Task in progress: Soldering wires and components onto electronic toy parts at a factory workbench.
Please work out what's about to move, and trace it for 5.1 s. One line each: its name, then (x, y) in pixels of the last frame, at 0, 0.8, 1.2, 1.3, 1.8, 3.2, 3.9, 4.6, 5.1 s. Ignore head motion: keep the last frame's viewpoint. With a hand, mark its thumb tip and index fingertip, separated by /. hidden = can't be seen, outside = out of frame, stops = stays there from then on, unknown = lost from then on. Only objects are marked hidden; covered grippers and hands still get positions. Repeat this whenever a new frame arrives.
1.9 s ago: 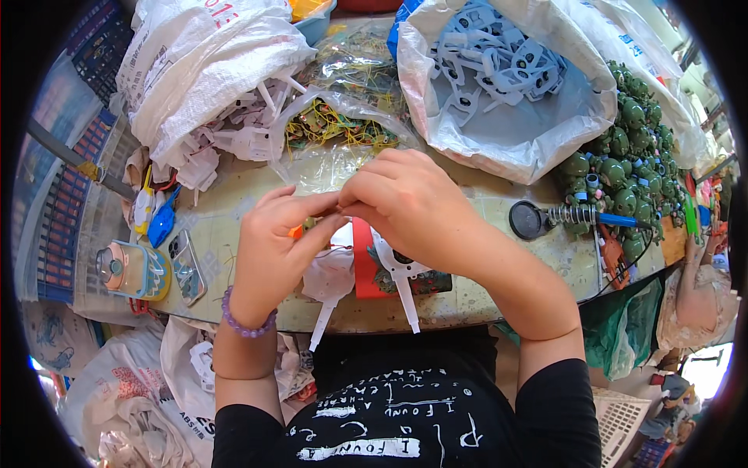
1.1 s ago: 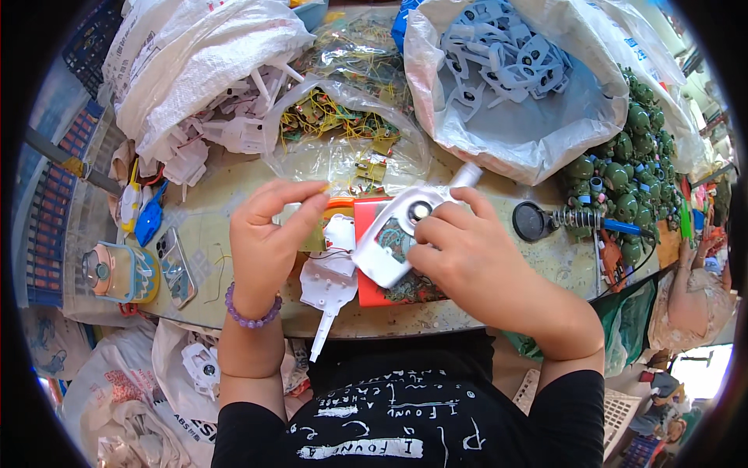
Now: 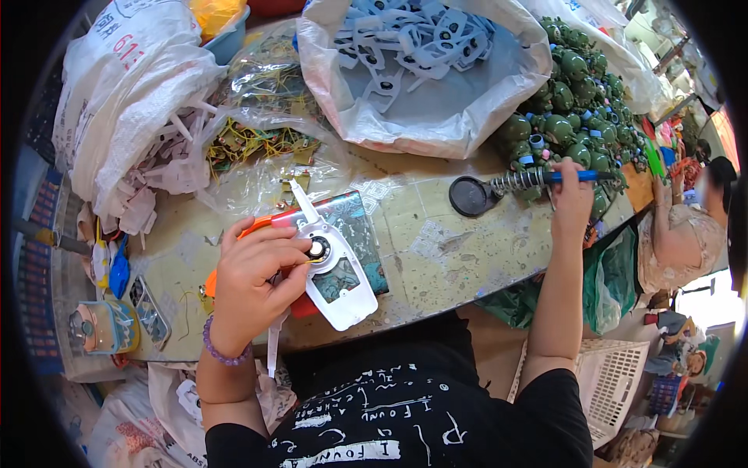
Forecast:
blue and black soldering iron: (559, 177) (439, 322) (404, 310) (401, 310) (392, 306) (483, 270) (409, 290) (394, 286) (429, 287)
left hand: (297, 266)/(297, 262) (305, 268)/(302, 267) (306, 267)/(303, 268) (306, 267)/(303, 268) (310, 267)/(307, 269) (304, 275)/(302, 269) (316, 270)/(310, 276) stops
right hand: (567, 161)/(557, 164) (505, 369)/(482, 325) (455, 364)/(446, 319) (454, 363)/(445, 318) (450, 348)/(444, 312) (528, 277)/(515, 269) (468, 330)/(461, 295) (441, 321)/(446, 295) (494, 330)/(482, 295)

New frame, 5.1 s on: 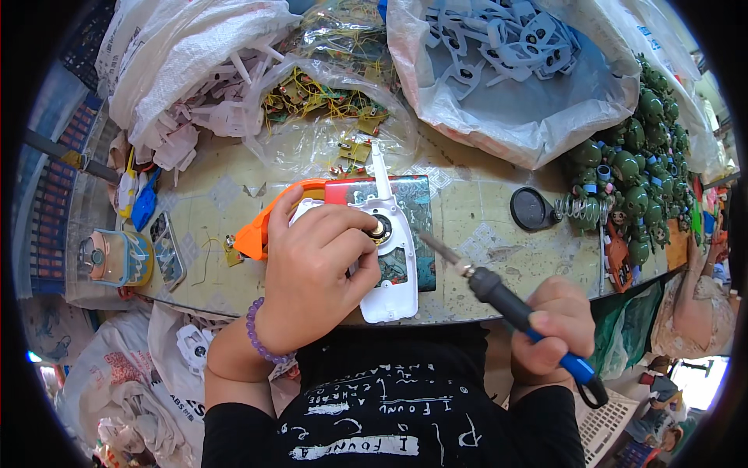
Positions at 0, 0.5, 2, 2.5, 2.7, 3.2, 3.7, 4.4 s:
white plastic toy shell with round speaker: (387, 248) (382, 249) (357, 237) (326, 260) (318, 258) (265, 284) (198, 346) hidden
white plastic toy turret body with barrel: (295, 321) (295, 321) (295, 321) (295, 321) (295, 321) (274, 275) (198, 339) hidden
blue and black soldering iron: (514, 311) (663, 254) (615, 228) stops
white plastic toy turret body with barrel: hidden hidden (212, 125) (212, 125) (212, 125) (212, 125) (212, 125) (234, 117)
left hand: (364, 253)/(359, 256) (360, 251)/(359, 252) (270, 245)/(273, 217) (276, 268)/(282, 254) (257, 280)/(264, 278) (268, 334)/(292, 323) (190, 350)/(205, 340) (229, 120)/(233, 124)
right hand: (539, 361)/(533, 320) (690, 254)/(676, 253) (334, 137)/(333, 131) (289, 160)/(307, 156) (282, 179)/(303, 163) (338, 114)/(344, 106) (358, 157)/(357, 134) (372, 162)/(364, 145)

